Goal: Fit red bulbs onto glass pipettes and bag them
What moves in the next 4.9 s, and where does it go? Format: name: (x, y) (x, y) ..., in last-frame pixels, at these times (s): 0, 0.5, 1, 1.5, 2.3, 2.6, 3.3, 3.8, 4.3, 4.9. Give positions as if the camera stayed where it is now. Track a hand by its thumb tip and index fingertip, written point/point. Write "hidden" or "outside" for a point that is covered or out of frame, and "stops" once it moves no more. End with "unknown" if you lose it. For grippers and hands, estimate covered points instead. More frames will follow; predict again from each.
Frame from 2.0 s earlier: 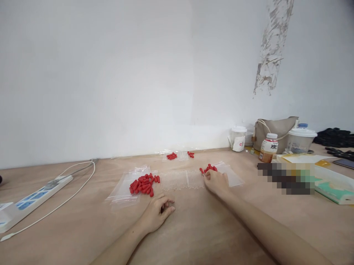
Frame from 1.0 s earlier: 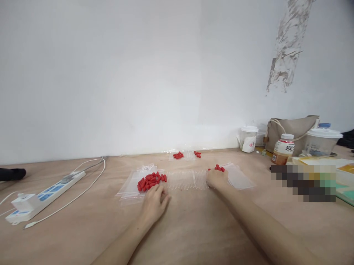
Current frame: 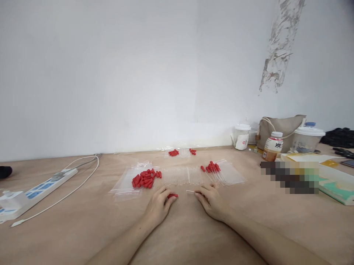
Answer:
red rubber bulb: (173, 196) (177, 195) (179, 199) (179, 204) (197, 174) (204, 167) (203, 169) hidden hidden hidden
clear glass pipette: (192, 192) (188, 195) (188, 199) (188, 203) (203, 181) (208, 173) hidden hidden hidden hidden
left hand: (175, 197)/(177, 198) (179, 198)/(181, 196) (182, 199)/(183, 205) (184, 206)/(183, 208) (174, 200)/(178, 193) (174, 201)/(179, 195) (174, 201)/(179, 195) (174, 202)/(179, 196) (160, 175)/(159, 175) (160, 174)/(160, 172)
right hand: (198, 193)/(194, 195) (194, 197)/(190, 200) (193, 198)/(189, 203) (194, 201)/(192, 206) (207, 181)/(207, 187) (210, 171)/(213, 177) (204, 172)/(207, 177) (204, 173)/(203, 175) (200, 192)/(196, 193) (202, 192)/(195, 191)

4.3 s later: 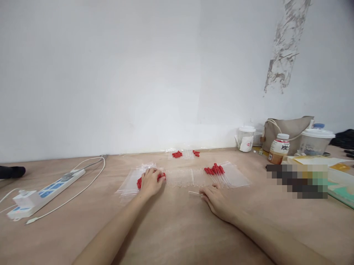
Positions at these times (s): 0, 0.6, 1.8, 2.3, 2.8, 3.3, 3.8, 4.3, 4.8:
red rubber bulb: (164, 176) (163, 172) (179, 195) (180, 197) (181, 205) (181, 201) (207, 170) (206, 170) hidden
clear glass pipette: (195, 193) (196, 191) (190, 195) (189, 197) (191, 203) (188, 200) (212, 176) hidden hidden
left hand: (164, 176)/(164, 176) (164, 175)/(164, 173) (182, 196)/(184, 197) (183, 198)/(184, 201) (186, 205)/(185, 209) (182, 202)/(185, 201) (178, 202)/(182, 202) stops
right hand: (205, 194)/(201, 195) (206, 194)/(199, 193) (197, 196)/(192, 197) (196, 199)/(189, 199) (197, 202)/(195, 206) (193, 203)/(193, 206) (216, 172)/(218, 178) (207, 172)/(210, 178) (207, 176)/(207, 176)

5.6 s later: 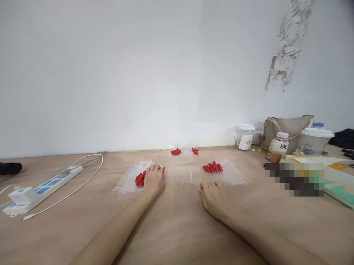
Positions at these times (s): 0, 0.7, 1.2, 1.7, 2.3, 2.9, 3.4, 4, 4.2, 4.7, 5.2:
red rubber bulb: (164, 170) (179, 198) (179, 194) (181, 199) (180, 201) (178, 204) (186, 181) (208, 167) (208, 167) hidden hidden
clear glass pipette: (198, 185) (191, 192) (190, 194) (190, 198) (189, 199) (188, 202) (195, 187) (211, 173) hidden hidden hidden
left hand: (164, 175)/(165, 174) (181, 198)/(180, 199) (180, 196)/(181, 196) (183, 199)/(186, 203) (184, 202)/(185, 207) (184, 204)/(184, 209) (176, 197)/(180, 185) (177, 199)/(180, 199) (177, 199)/(180, 199) (177, 199)/(180, 199) (168, 191)/(169, 193)
right hand: (202, 188)/(202, 191) (199, 192)/(195, 195) (197, 195)/(193, 198) (196, 197)/(191, 200) (198, 198)/(194, 201) (192, 201)/(194, 208) (200, 190)/(201, 194) (211, 171)/(214, 178) (211, 171)/(215, 179) (203, 171)/(205, 175) (203, 172)/(204, 173)

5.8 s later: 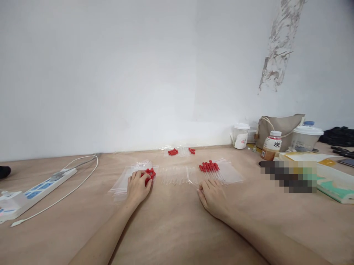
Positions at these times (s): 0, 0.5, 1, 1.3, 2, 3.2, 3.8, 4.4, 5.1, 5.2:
red rubber bulb: (148, 180) (169, 190) (177, 196) (176, 194) (179, 201) (202, 167) hidden hidden hidden hidden
clear glass pipette: (193, 184) (192, 188) (188, 194) (187, 194) (187, 200) (205, 171) hidden hidden hidden hidden
left hand: (151, 180)/(151, 180) (169, 190)/(171, 191) (180, 197)/(181, 199) (180, 195)/(181, 199) (182, 202)/(182, 207) (174, 200)/(178, 198) (174, 201)/(178, 198) (174, 201)/(178, 199) (151, 179)/(149, 180) (151, 179)/(149, 181)
right hand: (200, 189)/(202, 191) (200, 191)/(199, 194) (197, 195)/(189, 194) (195, 197)/(189, 196) (194, 198)/(193, 204) (204, 170)/(207, 175) (196, 172)/(198, 174) (202, 175)/(202, 173) (199, 191)/(199, 193) (199, 192)/(197, 194)

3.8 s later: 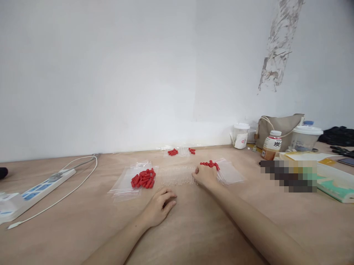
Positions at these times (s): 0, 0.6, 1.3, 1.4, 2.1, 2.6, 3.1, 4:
red rubber bulb: hidden hidden (147, 181) (147, 182) (176, 194) (176, 198) (179, 203) (180, 200)
clear glass pipette: hidden hidden (192, 187) (192, 189) (187, 193) (186, 196) (187, 200) (190, 200)
left hand: (175, 201)/(179, 199) (174, 202)/(179, 199) (151, 180)/(149, 180) (151, 180)/(149, 181) (178, 195)/(179, 199) (180, 198)/(181, 203) (183, 204)/(181, 210) (177, 201)/(180, 199)
right hand: (196, 172)/(198, 174) (202, 175)/(202, 173) (200, 191)/(199, 193) (200, 192)/(198, 194) (197, 195)/(188, 194) (193, 196)/(188, 197) (195, 198)/(191, 201) (196, 199)/(197, 203)

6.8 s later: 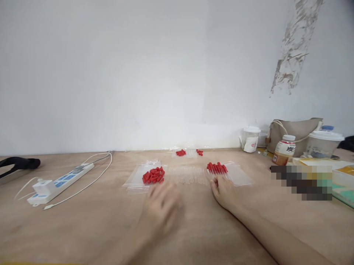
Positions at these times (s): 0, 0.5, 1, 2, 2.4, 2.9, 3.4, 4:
red rubber bulb: hidden (159, 176) (178, 181) (183, 187) (186, 194) (184, 195) (204, 167) (204, 170)
clear glass pipette: hidden (211, 178) (202, 182) (193, 188) (195, 194) (193, 195) (207, 174) (207, 174)
right hand: (212, 182)/(214, 185) (213, 182)/(214, 185) (209, 183)/(207, 184) (199, 192)/(194, 193) (200, 193)/(197, 196) (196, 194)/(197, 202) (209, 173)/(210, 181) (206, 171)/(209, 176)

